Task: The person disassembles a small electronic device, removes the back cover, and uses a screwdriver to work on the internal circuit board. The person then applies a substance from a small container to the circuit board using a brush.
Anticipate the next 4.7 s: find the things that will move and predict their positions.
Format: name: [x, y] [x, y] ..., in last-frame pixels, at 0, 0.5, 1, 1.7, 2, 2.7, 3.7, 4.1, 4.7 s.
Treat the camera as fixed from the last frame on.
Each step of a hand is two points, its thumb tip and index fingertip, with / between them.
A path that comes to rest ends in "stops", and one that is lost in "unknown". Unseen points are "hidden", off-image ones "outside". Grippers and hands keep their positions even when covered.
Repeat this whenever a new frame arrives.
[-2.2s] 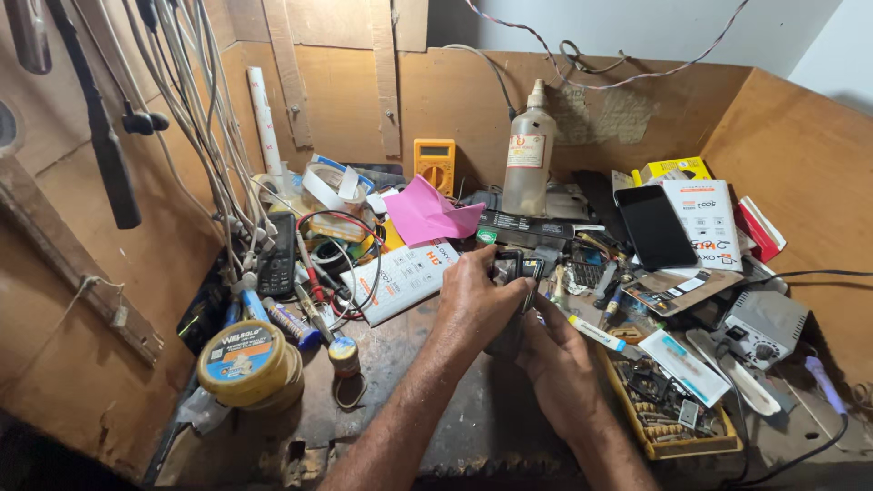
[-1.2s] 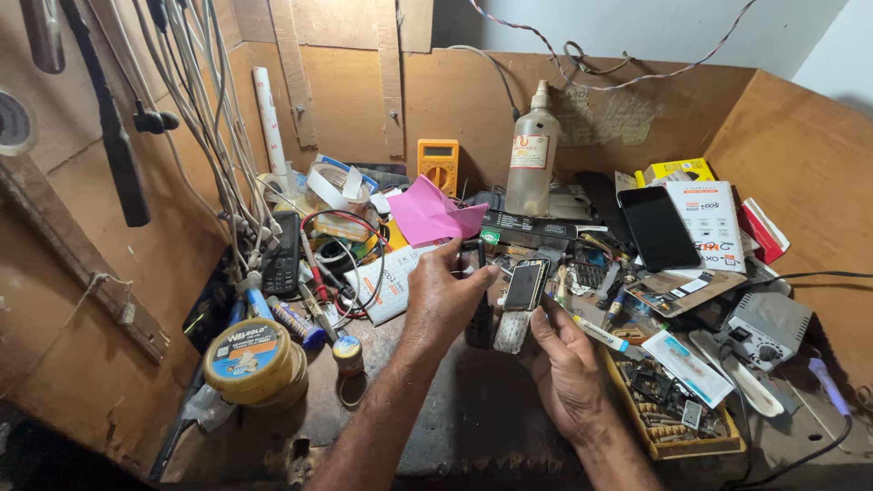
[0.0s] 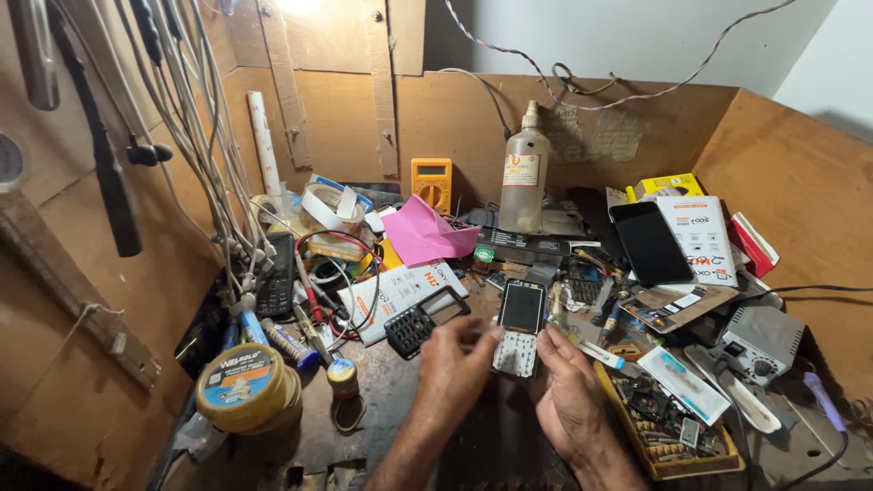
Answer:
phone body with blue circuit board: [518, 329] [483, 343] [470, 345] [463, 345] [466, 348] stops
left hand: [495, 335]/[483, 320] [458, 355]/[454, 337] [465, 371]/[443, 334] [467, 375]/[432, 322] [464, 376]/[420, 319] [463, 379]/[430, 325] [427, 325]/[426, 317] [434, 341]/[415, 306] [440, 343]/[403, 304]
right hand: [544, 331]/[525, 319] [543, 329]/[522, 316] [493, 352]/[512, 331] [488, 335]/[493, 318] [526, 322]/[511, 318] [531, 331]/[514, 331] [519, 328]/[506, 333] stops

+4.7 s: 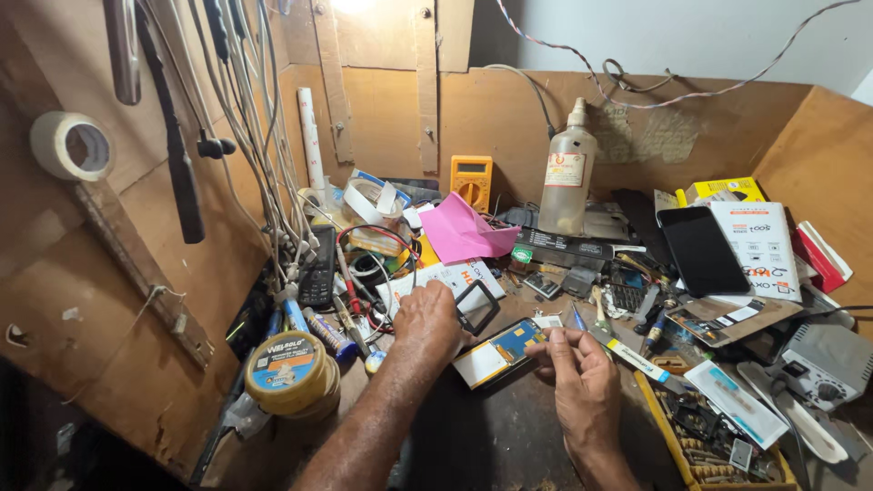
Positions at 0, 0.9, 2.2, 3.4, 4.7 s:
black phone front cover: [467, 310] [481, 292] [479, 304] stops
blue-handled screwdriver: [655, 331] [655, 331] [655, 331] [658, 340] [569, 387]
left hand: [474, 342]/[438, 301] [457, 302]/[462, 293] [490, 367]/[464, 318] [487, 378]/[469, 325] [410, 392]/[387, 336]
right hand: [556, 332]/[541, 336] [582, 331]/[563, 332] [554, 348]/[548, 343] [685, 350]/[655, 330] [573, 393]/[572, 395]

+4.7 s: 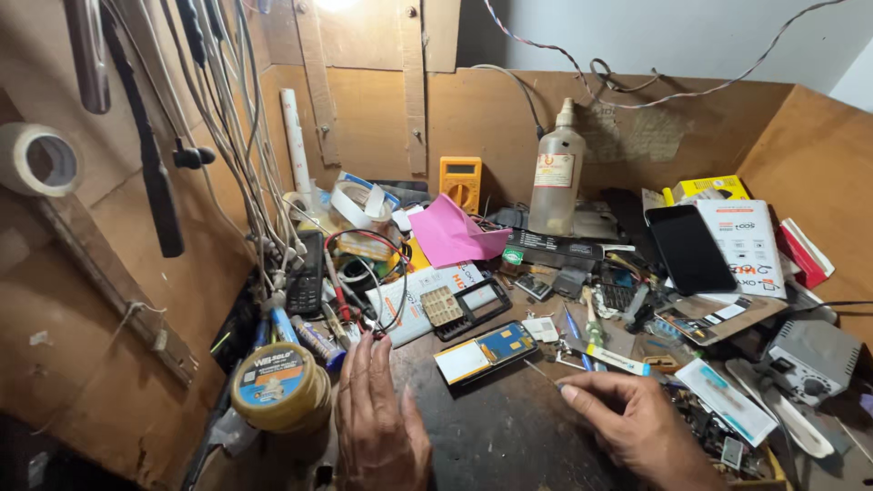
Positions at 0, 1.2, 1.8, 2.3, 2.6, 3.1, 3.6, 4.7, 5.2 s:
small paste container: hidden [432, 357] [460, 364] [472, 381] [463, 380] [467, 378] [469, 384] [467, 376] [471, 375]
small yellow and blue lid: hidden [443, 353] [472, 356] [486, 371] [478, 375] [482, 371] [484, 376] [487, 375] [523, 382]
blue-handled screwdriver: [562, 387] [492, 342] [490, 369] [504, 377] [490, 382] [494, 377] [498, 381] [501, 382] [528, 387]
left hand: [402, 397]/[378, 342] [441, 380]/[418, 321] [455, 391]/[452, 328] [462, 391]/[462, 335] [463, 392]/[459, 334] [460, 384]/[457, 332] [468, 394]/[466, 336] [461, 393]/[461, 335] [463, 392]/[455, 334]
right hand: [566, 392]/[565, 394] [466, 365]/[483, 351] [469, 384]/[478, 367] [476, 394]/[488, 361] [471, 394]/[475, 360] [461, 384]/[477, 354] [481, 400]/[486, 361] [477, 396]/[481, 359] [509, 399]/[493, 354]

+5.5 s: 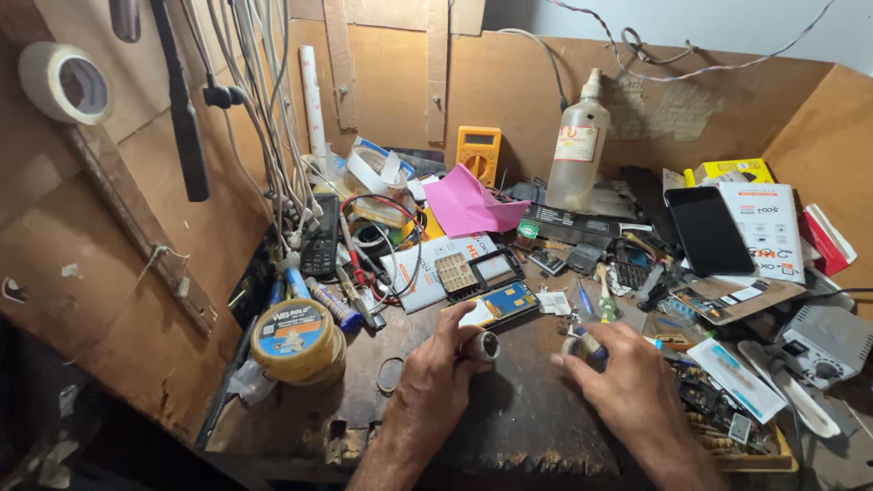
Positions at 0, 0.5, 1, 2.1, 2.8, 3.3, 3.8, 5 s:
small paste container: [482, 346] [480, 344] [483, 345] [483, 346] [444, 320] [452, 321] [459, 325] hidden
blue-handled screwdriver: [591, 344] [556, 365] [539, 361] [546, 359] [561, 343] [536, 351] [505, 338] [551, 340]
left hand: [474, 362]/[470, 306] [470, 357]/[469, 304] [466, 357]/[472, 305] [466, 358]/[475, 304] [448, 339]/[427, 291] [448, 338]/[436, 288] [446, 326]/[448, 290] [470, 333]/[464, 290]
right hand: [558, 358]/[584, 326] [548, 380]/[543, 353] [521, 374]/[514, 350] [530, 365]/[527, 349] [573, 347]/[560, 342] [531, 352]/[525, 340] [516, 351]/[501, 336] [548, 340]/[551, 329]

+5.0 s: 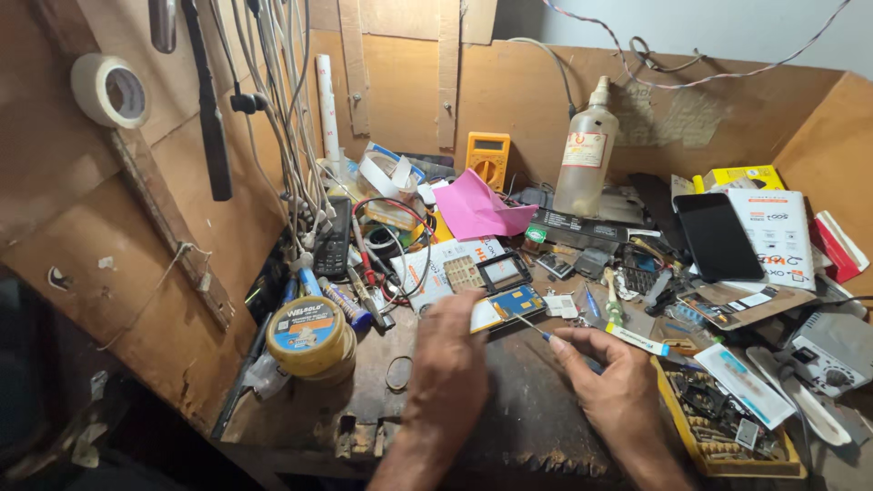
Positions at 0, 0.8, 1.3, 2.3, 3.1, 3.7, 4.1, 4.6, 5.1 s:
small paste container: hidden [425, 327] [425, 327] hidden [450, 312] [458, 321] [457, 317] [445, 310] [463, 320]
blue-handled screwdriver: [559, 345] [543, 353] [541, 352] [551, 343] [502, 334] [498, 336] [517, 338] [536, 342] [514, 338]
left hand: [479, 337]/[473, 294] [485, 337]/[475, 290] [482, 333]/[472, 288] [456, 346]/[426, 282] [433, 329]/[443, 284] [437, 337]/[453, 291] [437, 334]/[450, 290] [440, 327]/[436, 280] [448, 333]/[462, 291]
right hand: [557, 345]/[560, 335] [536, 361]/[532, 339] [535, 364]/[529, 338] [538, 345]/[545, 320] [498, 344]/[494, 327] [498, 344]/[495, 328] [519, 338]/[512, 339] [549, 342]/[536, 342] [505, 340]/[505, 328]

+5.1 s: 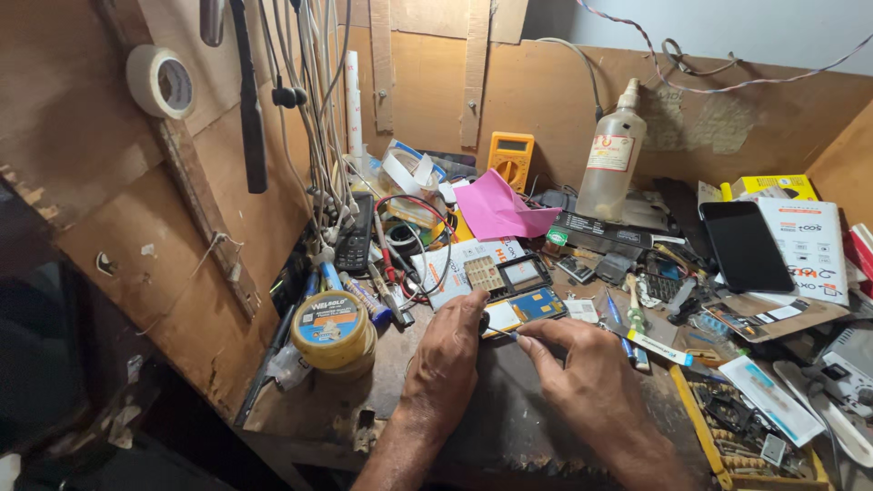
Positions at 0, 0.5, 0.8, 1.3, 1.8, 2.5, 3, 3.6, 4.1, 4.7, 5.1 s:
small paste container: [480, 321] [477, 316] [456, 309] [451, 312] stops
blue-handled screwdriver: [532, 341] [537, 346] [558, 350] [574, 347] [563, 356] [571, 354] [572, 355] [574, 352] [572, 358] [548, 348] [573, 357]
left hand: [465, 333]/[481, 291] [456, 336]/[472, 288] [458, 325]/[445, 279] [481, 326]/[487, 289] [501, 347]/[507, 294] [499, 344]/[501, 295] stops
right hand: [523, 342]/[523, 330] [546, 342]/[537, 346] [576, 351]/[560, 356] [570, 342]/[571, 338] [556, 365]/[556, 346] [570, 349]/[570, 342] [572, 348]/[571, 350] [572, 344]/[573, 342] [563, 356]/[564, 337] [564, 387]/[549, 350] [569, 366]/[572, 342]

